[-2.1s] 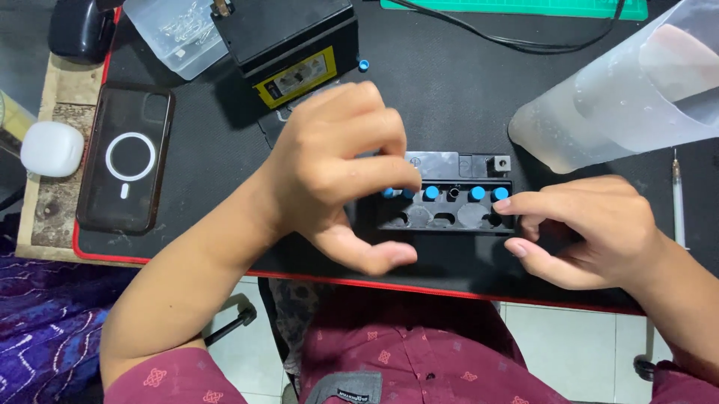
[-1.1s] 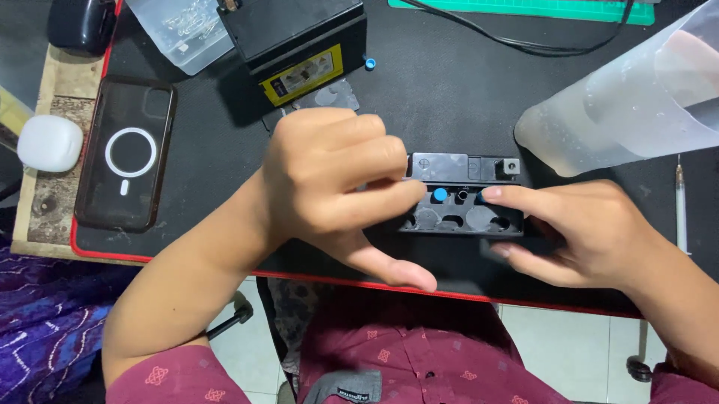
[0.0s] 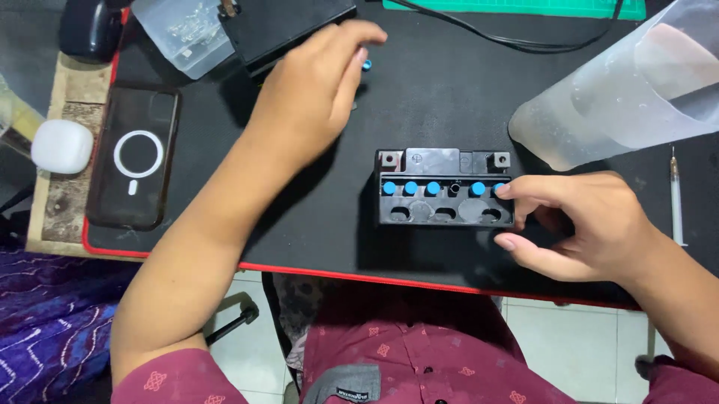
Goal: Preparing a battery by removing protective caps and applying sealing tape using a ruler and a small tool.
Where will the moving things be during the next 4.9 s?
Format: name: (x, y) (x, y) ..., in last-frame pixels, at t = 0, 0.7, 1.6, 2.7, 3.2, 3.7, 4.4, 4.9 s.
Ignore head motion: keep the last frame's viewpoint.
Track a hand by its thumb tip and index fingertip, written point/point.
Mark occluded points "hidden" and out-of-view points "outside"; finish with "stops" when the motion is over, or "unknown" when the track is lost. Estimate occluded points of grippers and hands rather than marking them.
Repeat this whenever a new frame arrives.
left hand: (360, 57)/(379, 42) (382, 101)/(369, 81) (371, 96)/(362, 89) (441, 185)/(463, 175) (461, 190)/(468, 193) (457, 191)/(465, 191) (448, 198)/(465, 194) (444, 214)/(457, 193)
right hand: (502, 234)/(509, 193) (504, 232)/(507, 193) (504, 234)/(506, 194) (498, 235)/(502, 194) (497, 237)/(497, 195) (494, 237)/(497, 193) (498, 239)/(504, 179) (492, 235)/(485, 185)

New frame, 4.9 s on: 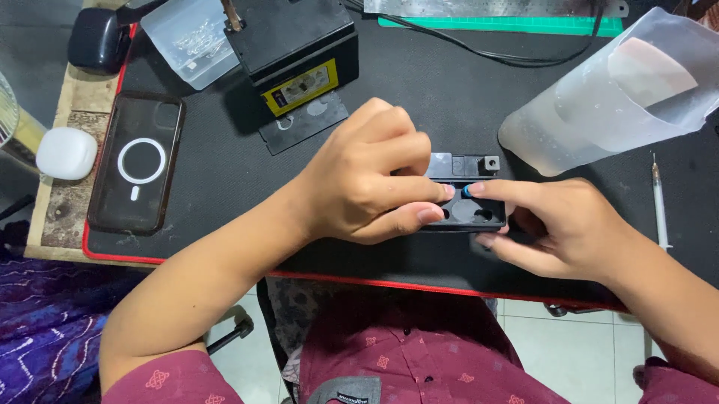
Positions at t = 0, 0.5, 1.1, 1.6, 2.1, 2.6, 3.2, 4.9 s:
flat black battery cover with label: (303, 122) (303, 122) (303, 122) (325, 111) (326, 114) (334, 134) (355, 137) (377, 113)
translucent plastic pitcher: (609, 98) (609, 98) (609, 98) (609, 98) (619, 95) (642, 84) (713, 51) (659, 41)
steel ruler: (494, 7) (494, 7) (494, 7) (494, 7) (494, 7) (494, 7) (494, 7) (446, 12)
left hand: (438, 210)/(449, 192) (431, 192)/(431, 196) (310, 73)/(334, 91) (309, 127)/(283, 127) (300, 124)/(292, 125) (318, 151)/(315, 134) (323, 146)/(319, 135) (375, 131)/(363, 96)
right hand: (485, 238)/(477, 189) (490, 241)/(496, 196) (492, 240)/(494, 192) (642, 206)/(637, 198) (653, 125)/outside (625, 101)/(674, 46) outside (450, 20)/outside

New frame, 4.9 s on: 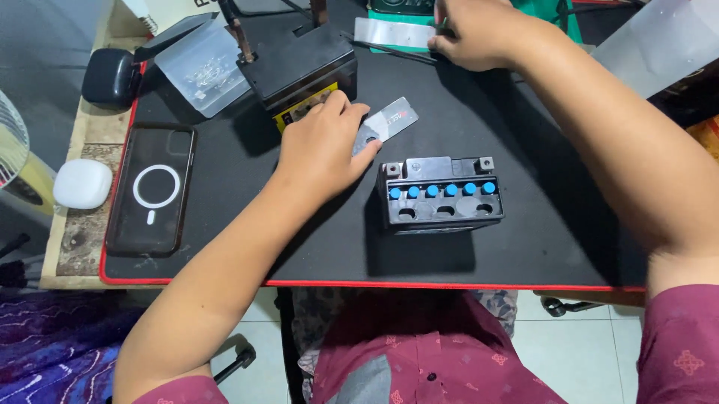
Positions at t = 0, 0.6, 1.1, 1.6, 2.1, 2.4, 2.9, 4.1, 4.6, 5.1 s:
flat black battery cover with label: (380, 127) (379, 125) (382, 127) (385, 129) (420, 108) (438, 180) (441, 180) (446, 198) stops
steel ruler: (433, 36) hidden hidden (601, 97) (603, 103) (604, 104) (598, 110) (591, 112) (591, 114) (625, 122)
left hand: (377, 144)/(363, 113) (375, 146)/(366, 115) (372, 147)/(370, 117) (372, 149)/(375, 108) (385, 137)/(391, 117) (414, 195)/(416, 174) (414, 185)/(419, 174) (420, 217)/(418, 195) (420, 230)/(411, 196) (419, 206)/(439, 151)

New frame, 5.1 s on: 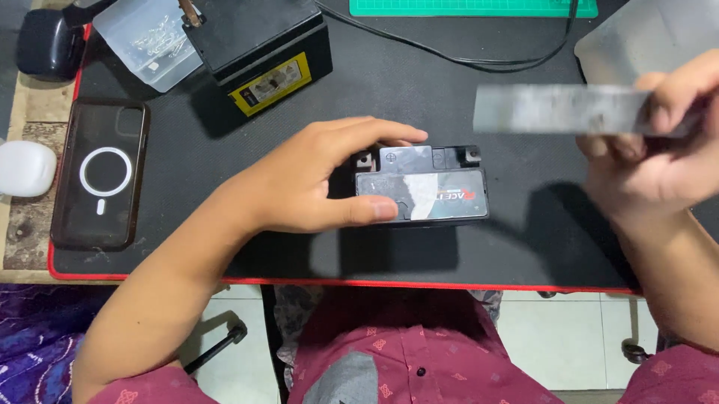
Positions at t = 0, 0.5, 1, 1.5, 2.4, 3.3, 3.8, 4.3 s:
steel ruler: (646, 111) (635, 151) (633, 151) (635, 155) (634, 175) (590, 197) (580, 208) (581, 212)
left hand: (392, 210)/(420, 142) (399, 200)/(435, 148) (399, 206)/(436, 148) (401, 206)/(436, 146) (403, 205)/(438, 146) (376, 204)/(434, 145) stops
right hand: outside/(658, 128) outside/(660, 168) outside/(669, 173) outside/(673, 176) outside/(698, 181) (628, 173)/(545, 178) (633, 200)/(535, 196) (614, 209)/(525, 203)

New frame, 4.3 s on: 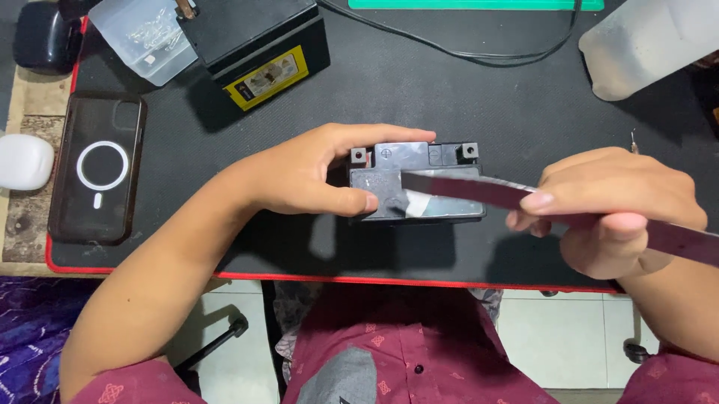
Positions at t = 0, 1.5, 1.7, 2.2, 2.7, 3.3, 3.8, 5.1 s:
steel ruler: (579, 212) (542, 217) (548, 208) (531, 218) (553, 234) (561, 228) (556, 228) (527, 250)
left hand: (370, 202)/(433, 142) (349, 189)/(427, 142) (348, 190)/(428, 143) (366, 205)/(428, 142) (369, 211)/(428, 142) (369, 210)/(429, 142) (363, 201)/(425, 140) (351, 194)/(424, 140)
right hand: (613, 210)/(522, 202) (542, 210)/(490, 188) (563, 201)/(506, 176) (519, 209)/(469, 191) (577, 229)/(510, 212) (568, 227)/(501, 209) (572, 233)/(509, 208) (534, 249)/(479, 220)

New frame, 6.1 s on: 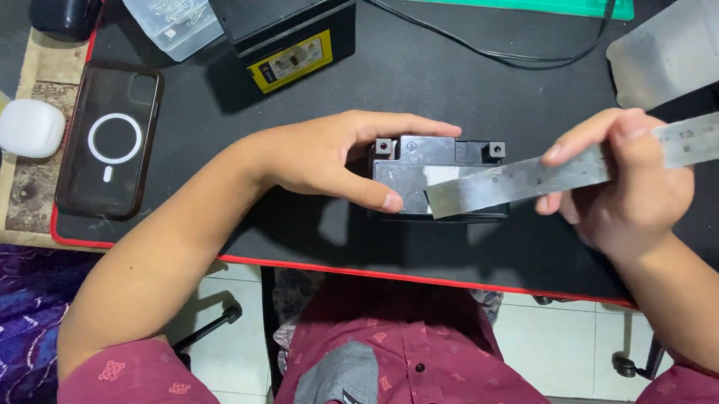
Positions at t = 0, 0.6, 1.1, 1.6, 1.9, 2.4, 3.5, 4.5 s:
steel ruler: (595, 167) (649, 196) (644, 199) (638, 209) (602, 215) (589, 234) (591, 233) (599, 229)
left hand: (398, 205)/(456, 137) (397, 204)/(457, 137) (398, 205)/(457, 136) (410, 185)/(457, 137) (416, 197)/(462, 137) (408, 200)/(461, 135) stops
right hand: (621, 116)/(550, 160) outside/(662, 187) (709, 183)/(643, 199) outside/(628, 205) (627, 228)/(593, 205) (602, 231)/(543, 201) (582, 226)/(536, 197) (574, 228)/(535, 187)

